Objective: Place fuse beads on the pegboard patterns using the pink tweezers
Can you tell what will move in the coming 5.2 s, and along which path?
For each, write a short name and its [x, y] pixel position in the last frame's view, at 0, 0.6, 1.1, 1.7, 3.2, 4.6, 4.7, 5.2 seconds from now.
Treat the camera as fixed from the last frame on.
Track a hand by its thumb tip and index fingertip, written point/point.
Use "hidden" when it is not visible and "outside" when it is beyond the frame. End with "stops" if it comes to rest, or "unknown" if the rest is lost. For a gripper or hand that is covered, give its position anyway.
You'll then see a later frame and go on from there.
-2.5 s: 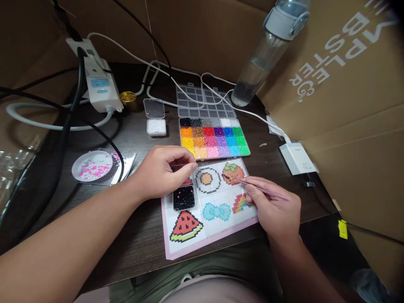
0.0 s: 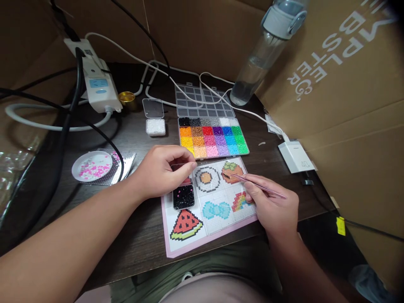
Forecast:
pink tweezers: [258, 186] [257, 223] [218, 218] [214, 218] [279, 190] [258, 186] stops
right hand: [246, 183]/[243, 176] [236, 206]/[236, 198] [205, 212]/[194, 211] [202, 214]/[190, 214] [264, 184]/[261, 179] [245, 183]/[241, 179] stops

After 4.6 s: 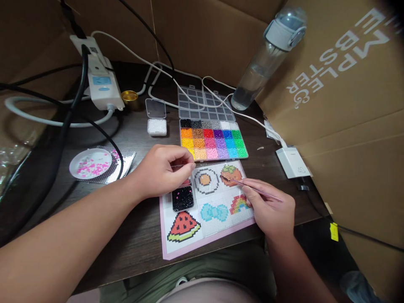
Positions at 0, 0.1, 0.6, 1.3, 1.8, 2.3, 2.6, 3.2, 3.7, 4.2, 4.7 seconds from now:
pink tweezers: [256, 189] [256, 189] [256, 189] [261, 190] [234, 227] [217, 221] [214, 220] [212, 219] [217, 220] [257, 219] [261, 194]
right hand: [244, 186]/[240, 182] [243, 186]/[239, 182] [244, 186]/[241, 182] [247, 187]/[245, 181] [218, 218]/[211, 211] [203, 216]/[195, 215] [201, 215]/[191, 214] [200, 215]/[190, 215] [204, 216]/[194, 216] [237, 209]/[235, 203] [246, 188]/[243, 184]

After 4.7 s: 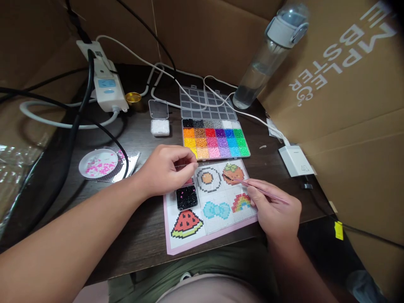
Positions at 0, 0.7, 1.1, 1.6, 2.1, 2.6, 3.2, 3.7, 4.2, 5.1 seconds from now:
pink tweezers: [263, 192] [259, 190] [259, 189] [261, 190] [262, 188] [262, 189] [263, 219] [220, 216] [218, 217] [236, 217]
right hand: [248, 186]/[245, 183] [247, 187]/[243, 182] [247, 186]/[244, 181] [249, 186]/[246, 181] [248, 185]/[246, 179] [250, 184]/[248, 178] [240, 205]/[241, 196] [208, 212]/[199, 210] [204, 213]/[193, 212] [221, 212]/[215, 210]

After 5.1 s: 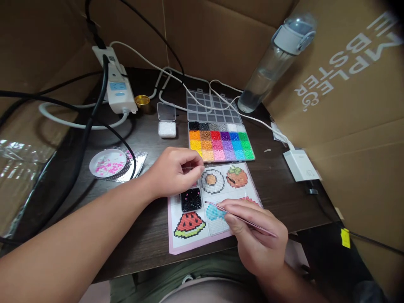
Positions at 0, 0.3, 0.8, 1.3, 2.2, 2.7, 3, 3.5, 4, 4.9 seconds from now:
pink tweezers: [243, 219] [279, 199] [272, 192] [271, 190] [270, 191] [268, 191] [266, 191] [267, 191] [273, 199] [227, 222]
right hand: [228, 214]/[223, 211] [261, 193]/[259, 186] [255, 186]/[252, 182] [255, 184]/[252, 180] [254, 185]/[250, 182] [253, 185]/[249, 183] [252, 185]/[248, 183] [254, 185]/[250, 183] [256, 191]/[254, 185] [214, 216]/[205, 215]

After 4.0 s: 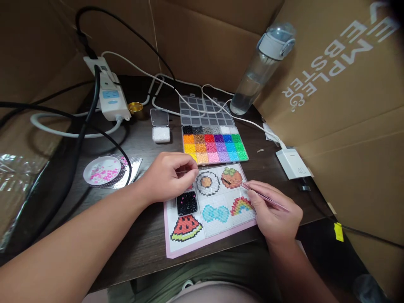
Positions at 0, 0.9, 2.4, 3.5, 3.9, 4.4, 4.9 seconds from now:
pink tweezers: [265, 198] [220, 224] [216, 220] [216, 220] [218, 221] [230, 231] [270, 200]
right hand: [249, 191]/[247, 186] [208, 219]/[199, 218] [205, 216]/[194, 214] [204, 216]/[195, 215] [205, 216]/[195, 216] [213, 223]/[205, 218] [253, 194]/[251, 188]

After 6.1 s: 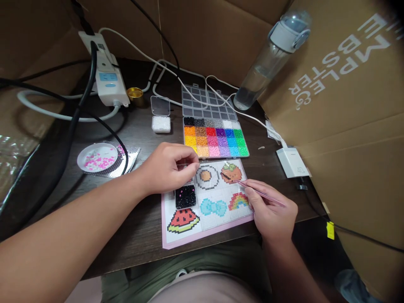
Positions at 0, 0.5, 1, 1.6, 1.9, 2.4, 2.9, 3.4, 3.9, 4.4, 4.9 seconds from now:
right hand: [247, 189]/[244, 184] [247, 188]/[244, 184] [247, 188]/[243, 185] [246, 188]/[244, 183] [244, 188]/[242, 182] [246, 187]/[244, 181] [244, 187]/[243, 181] [240, 186]/[239, 177] [241, 186]/[237, 179] [242, 186]/[239, 180] [243, 187]/[240, 181]

